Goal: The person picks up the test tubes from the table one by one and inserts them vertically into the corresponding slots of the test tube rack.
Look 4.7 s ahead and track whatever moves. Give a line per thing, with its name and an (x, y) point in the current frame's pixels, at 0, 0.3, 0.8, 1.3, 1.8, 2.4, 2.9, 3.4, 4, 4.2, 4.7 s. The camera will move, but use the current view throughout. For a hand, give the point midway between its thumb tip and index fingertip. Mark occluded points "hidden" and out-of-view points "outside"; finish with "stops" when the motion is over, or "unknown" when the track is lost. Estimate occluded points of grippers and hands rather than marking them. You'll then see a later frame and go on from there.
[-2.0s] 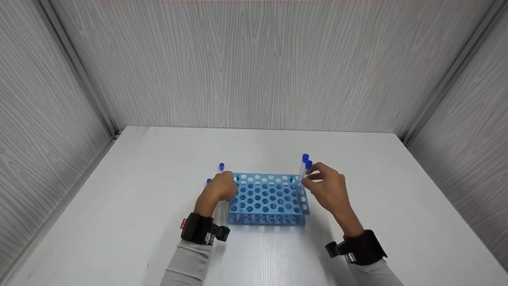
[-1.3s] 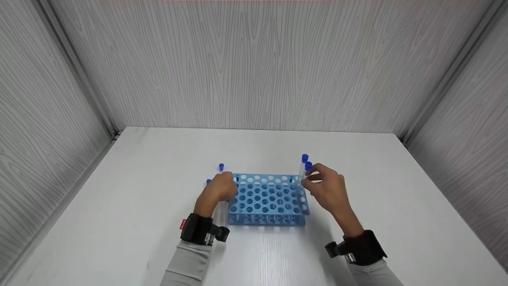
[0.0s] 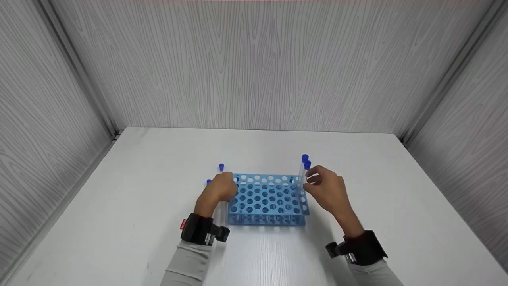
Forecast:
left hand: (231, 180) (231, 180) (231, 179) (230, 179) (231, 180) (231, 179) (231, 180) (231, 180) (230, 179) (230, 174) (223, 169)
right hand: (302, 176) (304, 175) (305, 177) (306, 181) (303, 184) (301, 189) stops

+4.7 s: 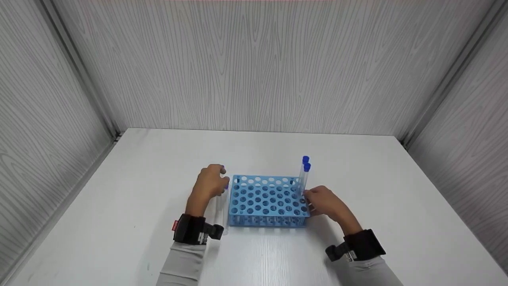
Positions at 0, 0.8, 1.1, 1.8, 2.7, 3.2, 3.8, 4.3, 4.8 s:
clear test tube with blue cap: hidden hidden hidden (211, 185) (208, 205) (209, 206) (209, 205) (208, 204) (209, 199)
left hand: (224, 170) (209, 175) (207, 178) (206, 187) (205, 190) (206, 192) (207, 191) (207, 187) (209, 182)

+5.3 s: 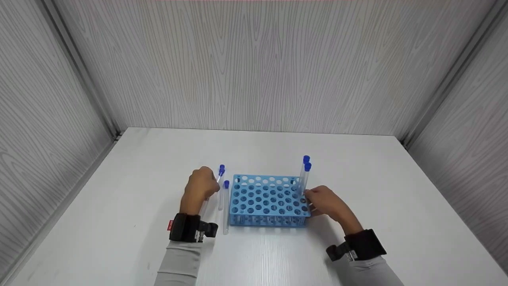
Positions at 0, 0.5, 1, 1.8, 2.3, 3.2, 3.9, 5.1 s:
clear test tube with blue cap: (210, 196) (213, 195) (216, 192) (222, 187) (226, 180) (232, 165) (234, 172) (238, 175)
left hand: (214, 181) (217, 178) (218, 175) (224, 167) (227, 159) (228, 151) (229, 153) (235, 164)

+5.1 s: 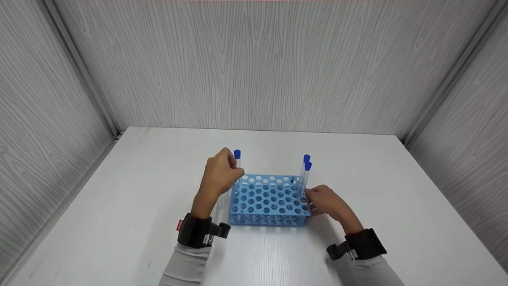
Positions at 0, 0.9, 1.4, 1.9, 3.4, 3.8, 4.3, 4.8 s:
left hand: (235, 163) (235, 168) (235, 169) (235, 169) (231, 170) (230, 169) (224, 165) (219, 165)

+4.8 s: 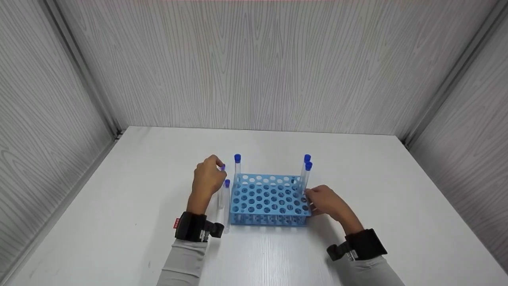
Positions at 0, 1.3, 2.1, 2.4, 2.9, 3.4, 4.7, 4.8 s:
left hand: (220, 164) (218, 173) (216, 176) (215, 177) (214, 185) stops

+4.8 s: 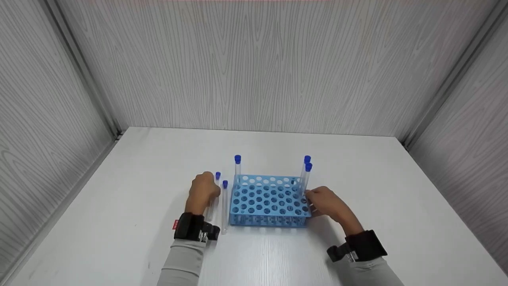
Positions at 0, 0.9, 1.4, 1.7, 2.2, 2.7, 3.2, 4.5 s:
clear test tube with blue cap: (214, 196) (214, 195) (213, 195) (214, 195) (214, 195) (214, 195) (214, 191) (219, 176)
left hand: (212, 186) (213, 183) (212, 182) (213, 182) (213, 183) (213, 183) (215, 181) (218, 160)

